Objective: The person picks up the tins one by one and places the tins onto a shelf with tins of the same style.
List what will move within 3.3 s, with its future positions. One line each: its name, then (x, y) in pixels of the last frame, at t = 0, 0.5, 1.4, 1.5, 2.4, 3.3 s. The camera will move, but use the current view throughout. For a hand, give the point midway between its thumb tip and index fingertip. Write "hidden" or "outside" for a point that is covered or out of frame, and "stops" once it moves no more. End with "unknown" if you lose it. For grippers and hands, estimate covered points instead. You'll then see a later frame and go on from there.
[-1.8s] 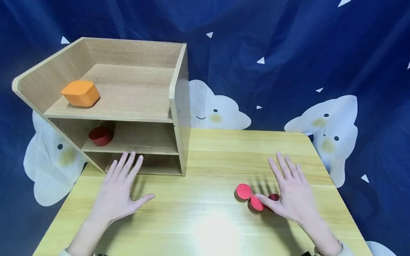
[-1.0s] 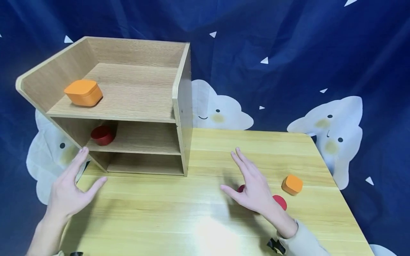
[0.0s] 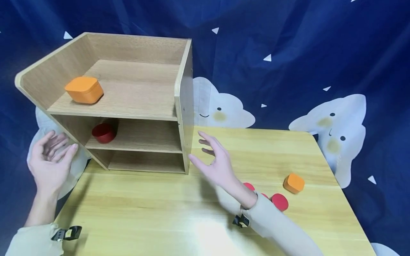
wooden shelf unit: (122, 105) (122, 105) (121, 105) (121, 105) (130, 108) (148, 111)
left hand: (61, 141) (69, 135) (76, 134) (75, 135) (83, 137) (98, 142)
right hand: (192, 144) (181, 134) (180, 130) (180, 130) (190, 131) (207, 135)

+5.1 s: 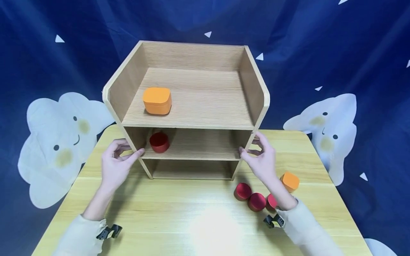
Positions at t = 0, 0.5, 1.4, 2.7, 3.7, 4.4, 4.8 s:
wooden shelf unit: (190, 115) (200, 114) (216, 113) (223, 113) stops
left hand: (135, 148) (146, 147) (161, 146) (167, 144) stops
right hand: (244, 141) (253, 140) (267, 139) (272, 141) (283, 167) (279, 194) (276, 201)

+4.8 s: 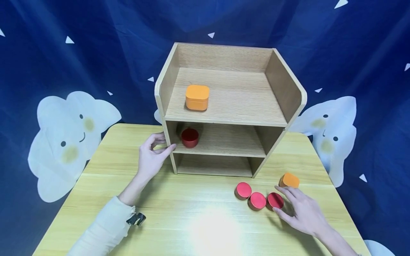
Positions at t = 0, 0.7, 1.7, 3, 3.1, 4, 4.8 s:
round red tin: (275, 202) (275, 202) (276, 201) (273, 185) (271, 183) (246, 172) (231, 157)
right hand: (275, 200) (273, 203) (275, 203) (273, 185) (271, 183) (243, 172) (229, 157)

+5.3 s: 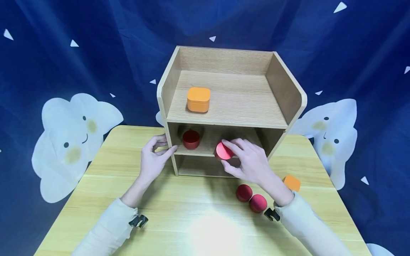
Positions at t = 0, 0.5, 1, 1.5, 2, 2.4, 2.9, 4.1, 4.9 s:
round red tin: (224, 151) (216, 146) (212, 145) stops
right hand: (222, 151) (214, 146) (209, 146) (207, 144) (206, 142) (208, 145) (219, 153) (245, 174) (253, 194)

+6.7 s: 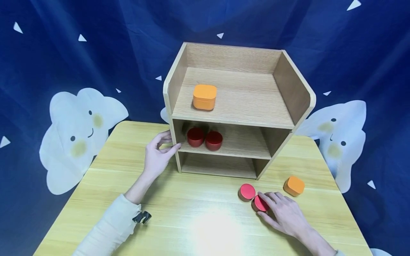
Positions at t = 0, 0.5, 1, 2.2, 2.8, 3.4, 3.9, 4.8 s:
round red tin: (261, 203) (262, 204) (264, 204) (266, 194) (260, 186) (256, 178) (252, 170) (245, 157)
right hand: (257, 204) (259, 204) (261, 203) (263, 194) (257, 185) (253, 177) (248, 170) (242, 155)

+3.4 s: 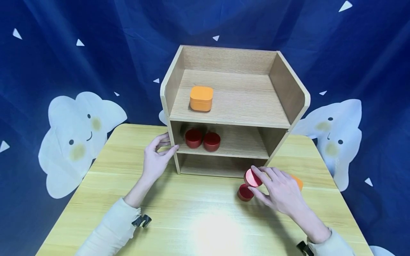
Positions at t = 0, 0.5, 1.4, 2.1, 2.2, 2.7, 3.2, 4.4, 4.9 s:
round red tin: (254, 178) (250, 170) (242, 157) (234, 150) (233, 149) (231, 147) (231, 145) stops
right hand: (250, 177) (246, 170) (239, 155) (231, 149) (231, 149) (229, 146) (228, 144) (231, 146) (240, 154)

